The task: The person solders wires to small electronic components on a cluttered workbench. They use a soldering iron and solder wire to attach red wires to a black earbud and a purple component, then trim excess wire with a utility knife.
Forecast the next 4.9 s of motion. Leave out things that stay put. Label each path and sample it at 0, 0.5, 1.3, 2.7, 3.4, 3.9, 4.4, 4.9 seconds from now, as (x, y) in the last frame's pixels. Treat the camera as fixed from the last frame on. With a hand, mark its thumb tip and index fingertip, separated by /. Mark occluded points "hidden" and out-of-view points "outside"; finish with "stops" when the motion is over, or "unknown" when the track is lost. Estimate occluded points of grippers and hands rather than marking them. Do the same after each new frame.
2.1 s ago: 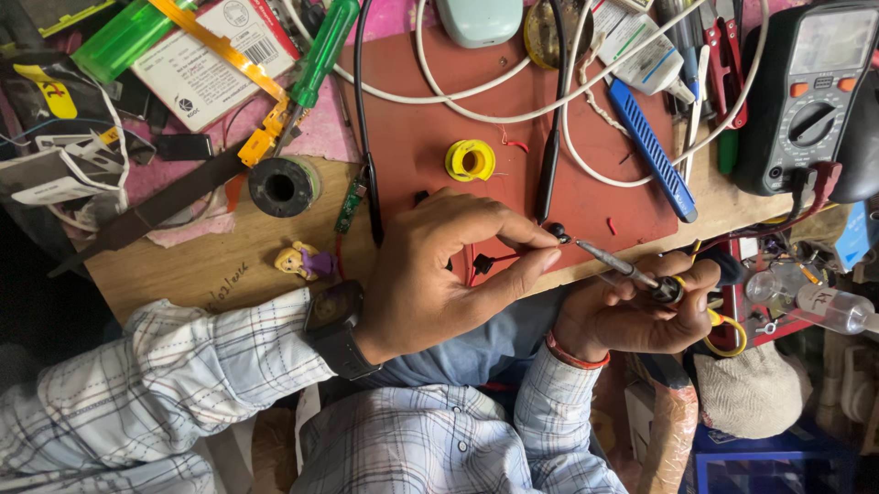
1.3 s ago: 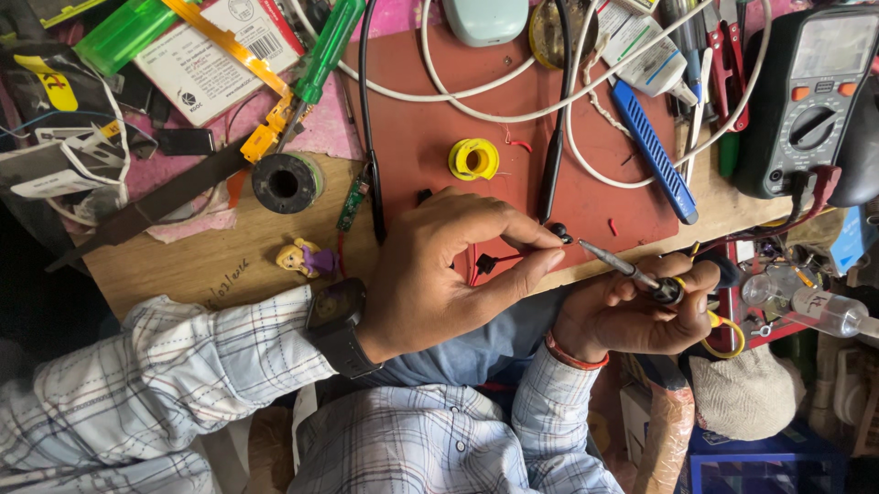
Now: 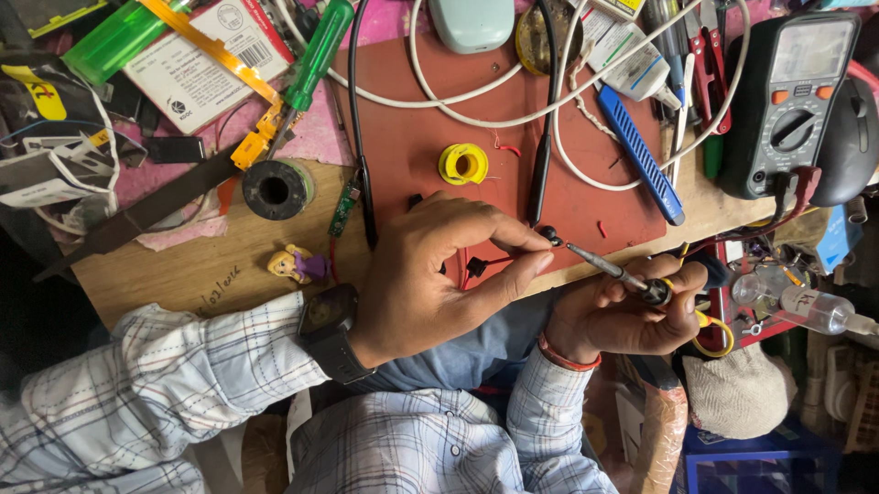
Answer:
orange and yellow soldering iron: (655, 292) (654, 292) (657, 292) (704, 304) (687, 322) (679, 340) (644, 347) (636, 346)
opened black earbud with red wire: (549, 236) (548, 237) (555, 236) (578, 238) (594, 236) stops
left hand: (540, 263)/(536, 244) (540, 264)/(534, 245) (545, 265)/(543, 246) (547, 273)/(551, 252) (577, 243)/(582, 245) (583, 238)/(586, 243) stops
right hand: (696, 301)/(673, 290) (695, 300)/(672, 289) (699, 301)/(672, 288) (669, 329)/(679, 307) (682, 401)/(705, 344) (690, 363)/(695, 338) (660, 371)/(651, 357) (652, 375)/(656, 355)

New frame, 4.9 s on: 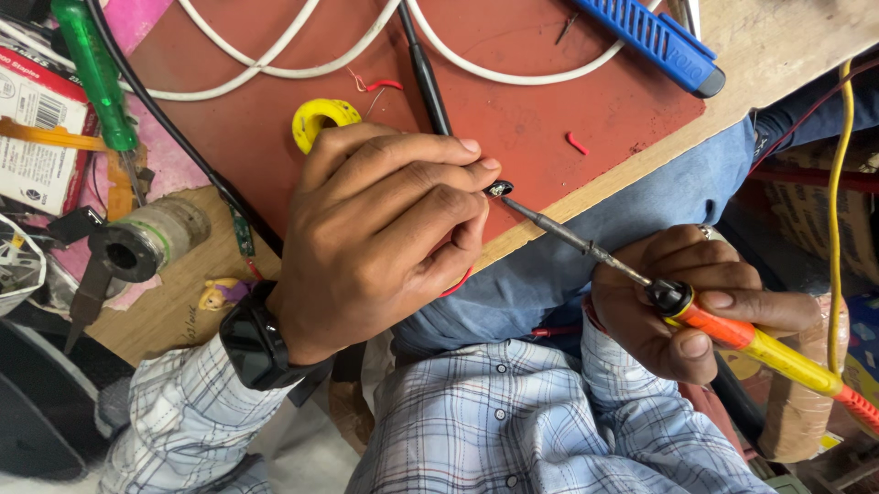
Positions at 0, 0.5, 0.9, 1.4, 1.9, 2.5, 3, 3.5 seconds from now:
left hand: (482, 200)/(474, 209) (483, 195)/(478, 200) (480, 201)/(477, 202) (484, 197)/(476, 204) (484, 197)/(476, 203) (487, 195)/(488, 193) stops
right hand: (693, 339)/(708, 305) (688, 335)/(709, 303) (690, 343)/(697, 310) (698, 348)/(698, 311) (697, 336)/(696, 306) (703, 332)/(731, 298) (694, 329)/(724, 300) (689, 336)/(705, 304)

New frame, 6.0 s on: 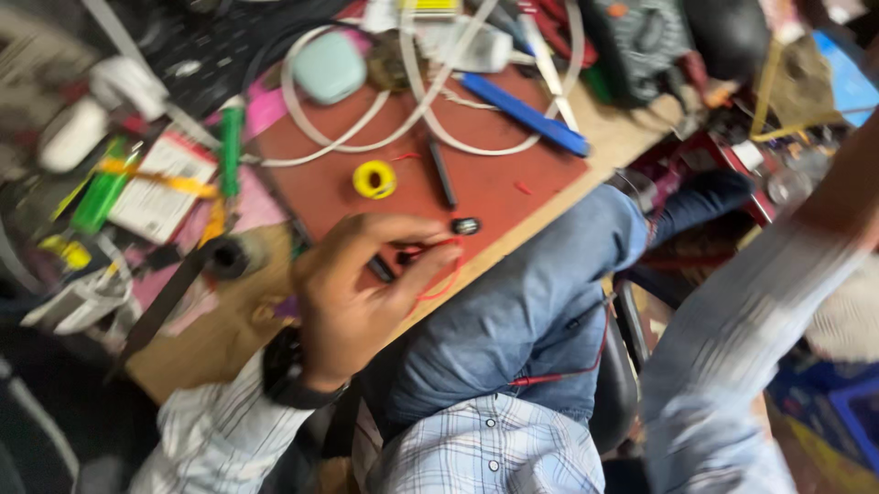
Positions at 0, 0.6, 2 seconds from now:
opened black earbud with red wire: (466, 226) (460, 243) (507, 187)
left hand: (448, 248)/(425, 226) (439, 276)/(416, 237) (427, 283)/(426, 252)

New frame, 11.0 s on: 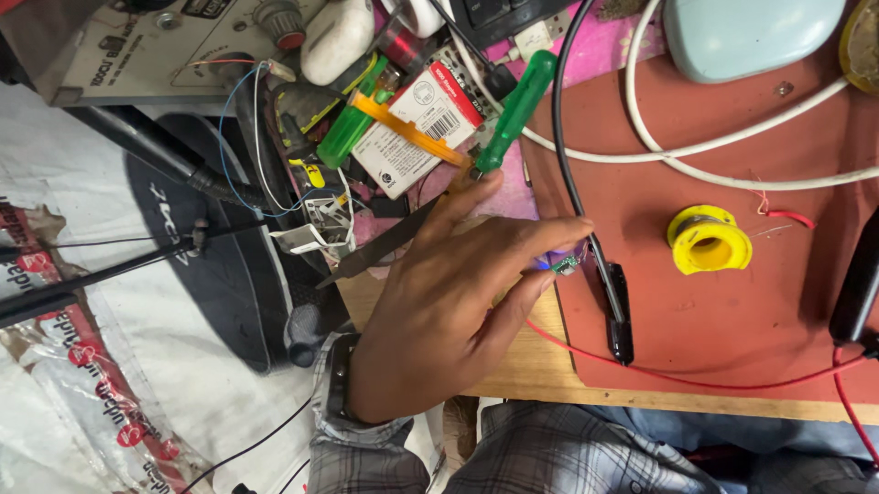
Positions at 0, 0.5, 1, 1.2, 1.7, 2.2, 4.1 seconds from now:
opened black earbud with red wire: hidden hidden outside (758, 432) (751, 405) (780, 405) (851, 425)
small green circuit board: (566, 262) (563, 258) (553, 263) stops
left hand: (548, 274)/(578, 226) (557, 288)/(590, 230) (623, 368)/(639, 337) (692, 476)/(745, 471) (719, 486)/(748, 448) (708, 455)/(769, 453) (776, 438)/(827, 428)

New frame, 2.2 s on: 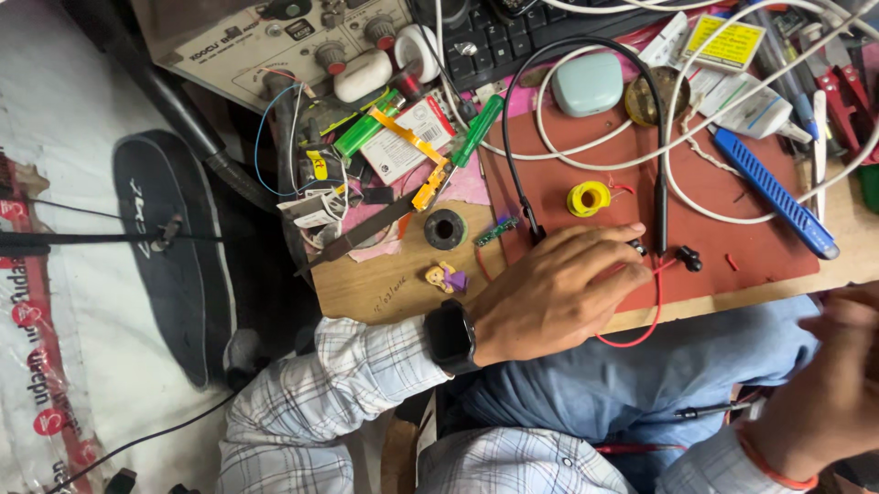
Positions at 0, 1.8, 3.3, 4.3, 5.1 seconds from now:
orange and yellow soldering iron: hidden hidden (827, 343) (792, 350) (787, 362)
opened black earbud with red wire: (637, 247) (668, 249) (660, 244) hidden hidden
left hand: (611, 304)/(638, 272) (640, 271)/(658, 249) (635, 261)/(647, 244) unknown

